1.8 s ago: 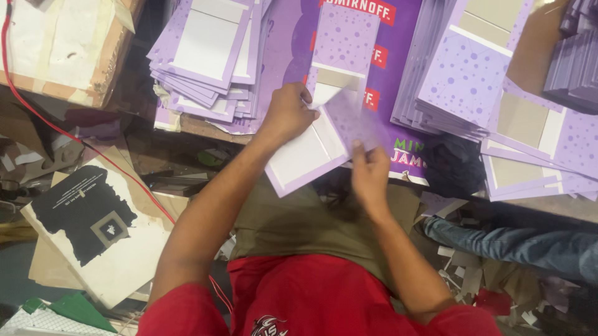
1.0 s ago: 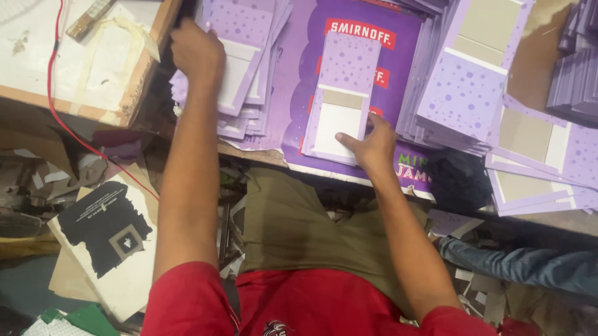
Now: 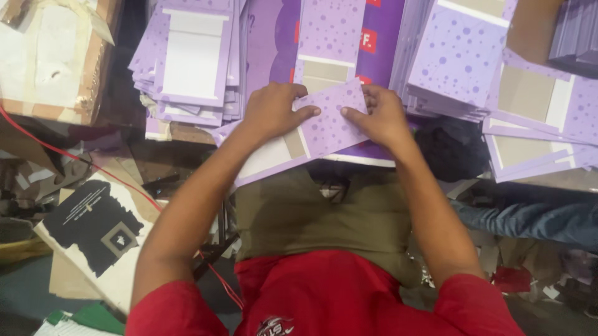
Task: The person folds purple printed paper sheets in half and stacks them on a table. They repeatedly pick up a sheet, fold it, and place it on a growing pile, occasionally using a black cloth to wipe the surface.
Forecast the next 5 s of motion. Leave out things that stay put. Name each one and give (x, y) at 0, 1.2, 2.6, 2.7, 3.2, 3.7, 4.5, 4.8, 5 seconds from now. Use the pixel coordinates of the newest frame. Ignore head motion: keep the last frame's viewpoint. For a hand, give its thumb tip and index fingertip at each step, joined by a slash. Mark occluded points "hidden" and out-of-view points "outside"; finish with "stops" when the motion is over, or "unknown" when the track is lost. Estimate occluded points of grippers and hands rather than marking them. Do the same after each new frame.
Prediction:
purple dotted sheet with white panel: (294, 138) (297, 138) (293, 132) (295, 132) (294, 129) (296, 132) (289, 134) (296, 133) (301, 127)
left hand: (316, 113)/(303, 98) (323, 112)/(295, 92) (324, 112)/(294, 79) (324, 111)/(294, 77) (324, 112)/(294, 81) (323, 113)/(294, 82) (322, 112)/(296, 85) (323, 109)/(296, 81) (316, 110)/(297, 89)
right hand: (342, 111)/(349, 93) (336, 96)/(359, 67) (335, 104)/(357, 68) (335, 102)/(357, 65) (346, 128)/(358, 98) (350, 140)/(358, 121) (333, 119)/(341, 97) (350, 113)/(350, 93) (359, 102)/(358, 89)

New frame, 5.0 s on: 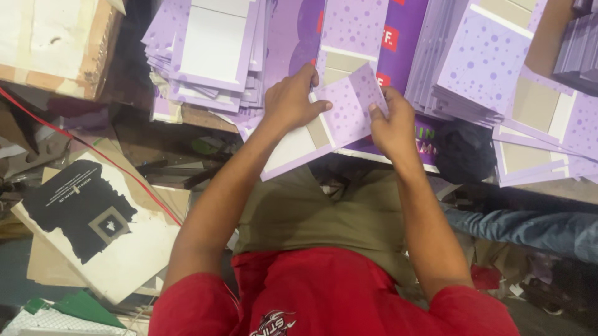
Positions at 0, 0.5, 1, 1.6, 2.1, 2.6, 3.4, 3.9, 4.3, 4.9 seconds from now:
purple dotted sheet with white panel: (313, 126) (312, 128) (300, 134) (324, 124) (323, 114) (218, 13) outside stops
purple dotted sheet with grey panel: (349, 51) (349, 51) (349, 51) (349, 51) (349, 51) (349, 51) (349, 51) (349, 51) (349, 51) (350, 75)
left hand: (329, 110)/(312, 88) (323, 107)/(306, 94) (312, 88)/(304, 85) (316, 102)/(302, 90) (320, 81)/(300, 70) outside (332, 76)/(314, 66) (340, 77)/(321, 59) (333, 79)/(315, 78) (346, 83)/(328, 85)
right hand: (373, 106)/(372, 93) (355, 119)/(354, 102) (335, 141)/(335, 114) (373, 121)/(370, 107) (390, 90)/(372, 86) (349, 108)/(369, 95) (347, 109)/(360, 102) (345, 108)/(369, 87) (342, 116)/(372, 85) (337, 121)/(360, 94)

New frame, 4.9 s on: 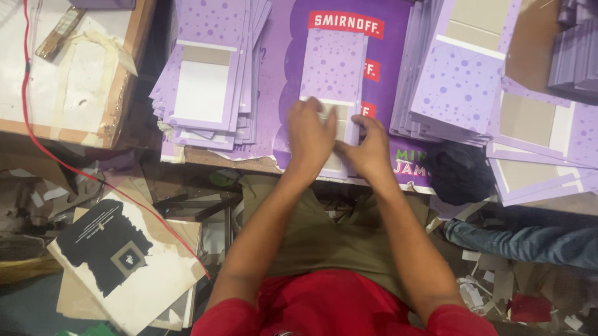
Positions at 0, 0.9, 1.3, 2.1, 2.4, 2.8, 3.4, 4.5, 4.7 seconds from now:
purple dotted sheet with grey panel: (332, 105) (321, 164) (337, 135) (323, 142) (322, 147) (320, 150) (321, 148) (317, 149) (331, 141)
left hand: (336, 110)/(320, 113) (284, 151)/(287, 119) (337, 153)/(353, 89) (337, 182)/(350, 121) (330, 182)/(349, 123) (331, 183)/(349, 125) (333, 183)/(348, 125) (336, 184)/(345, 125) (348, 177)/(333, 133)
right hand: (333, 145)/(355, 118) (416, 156)/(384, 125) (378, 148)/(391, 133) (358, 164)/(378, 157) (367, 132)/(382, 137) (367, 130)/(381, 142) (370, 123)/(388, 141) (361, 177)/(369, 166) (379, 171)/(384, 161)

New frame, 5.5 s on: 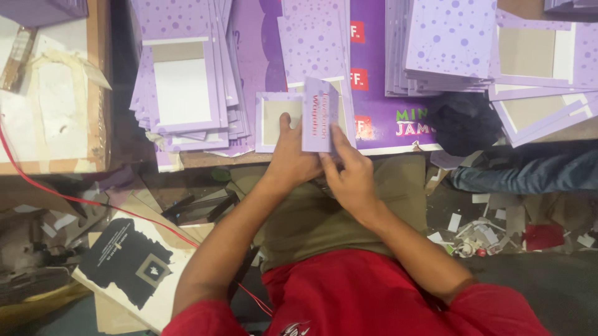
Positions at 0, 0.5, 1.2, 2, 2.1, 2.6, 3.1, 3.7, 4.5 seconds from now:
purple dotted sheet with grey panel: (313, 121) (339, 125) (341, 126) (333, 126) (333, 123) (328, 125) (324, 128) (328, 122) (300, 109)
left hand: (339, 160)/(329, 130) (339, 124)/(341, 101) (348, 123)/(347, 96) (352, 123)/(339, 73) (352, 136)/(345, 83) (351, 144)/(340, 95) (337, 102)/(328, 81) (332, 98)/(324, 84) (269, 92)/(248, 84)
right hand: (324, 154)/(336, 125) (386, 137)/(376, 129) (379, 140)/(377, 132) (374, 137)/(371, 132) (373, 136)/(370, 131) (370, 137)/(366, 134) (366, 138)/(363, 134) (359, 148)/(360, 148) (368, 137)/(367, 121)

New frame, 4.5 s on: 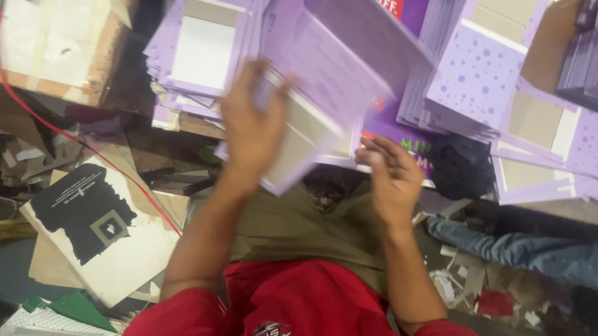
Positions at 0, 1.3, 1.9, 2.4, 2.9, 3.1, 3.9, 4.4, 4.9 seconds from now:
purple dotted sheet with grey panel: (313, 110) (205, 7) stops
purple dotted sheet with grey panel: hidden (339, 68) (381, 163) (357, 145) (355, 143) (358, 141) (351, 139) (361, 134) (343, 124)
left hand: (290, 81)/(271, 68) (332, 71)/(313, 61) (389, 158)/(405, 128) (380, 166)/(391, 128) (367, 186)/(388, 122) (369, 182)/(391, 120) (368, 181)/(391, 119) (374, 146)/(369, 109) (363, 147)/(366, 116)
right hand: (373, 154)/(375, 139) (348, 122)/(358, 109) (443, 198)/(447, 175) (397, 164)/(417, 159) (398, 145)/(425, 140) (383, 176)/(414, 165) (380, 175)/(400, 162) (397, 165)/(398, 160) (341, 165)/(365, 142)

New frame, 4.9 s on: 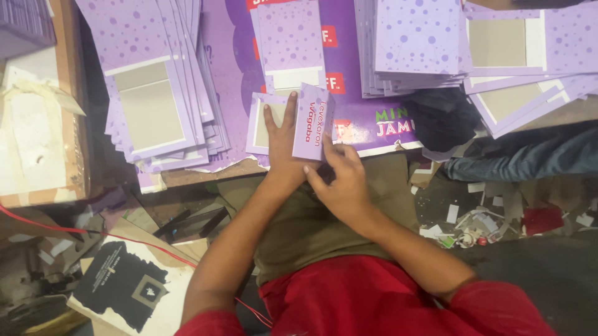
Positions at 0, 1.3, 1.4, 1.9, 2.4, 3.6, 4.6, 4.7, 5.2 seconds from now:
purple dotted sheet with grey panel: (301, 126) (321, 122) (332, 122) (112, 38) (119, 48) stops
purple dotted sheet with grey panel and white strip: (293, 72) (293, 72) (293, 72) (293, 72) (293, 72) (297, 57) (307, 138) (307, 139) (314, 131)
left hand: (330, 140)/(322, 109) (340, 147)/(323, 93) (334, 170)/(318, 101) (160, 50)/(45, 23) (274, 88)/(256, 90) (282, 77)/(260, 79) (345, 183)/(348, 119) (346, 182)/(347, 119) (343, 138)/(333, 95)
right hand: (312, 168)/(327, 137) (357, 139)/(345, 131) (379, 142)/(359, 164) (296, 117)/(320, 75) (301, 126)/(321, 84) (302, 132)/(322, 89) (360, 130)/(388, 107) (358, 122)/(386, 103) (361, 156)/(381, 133)

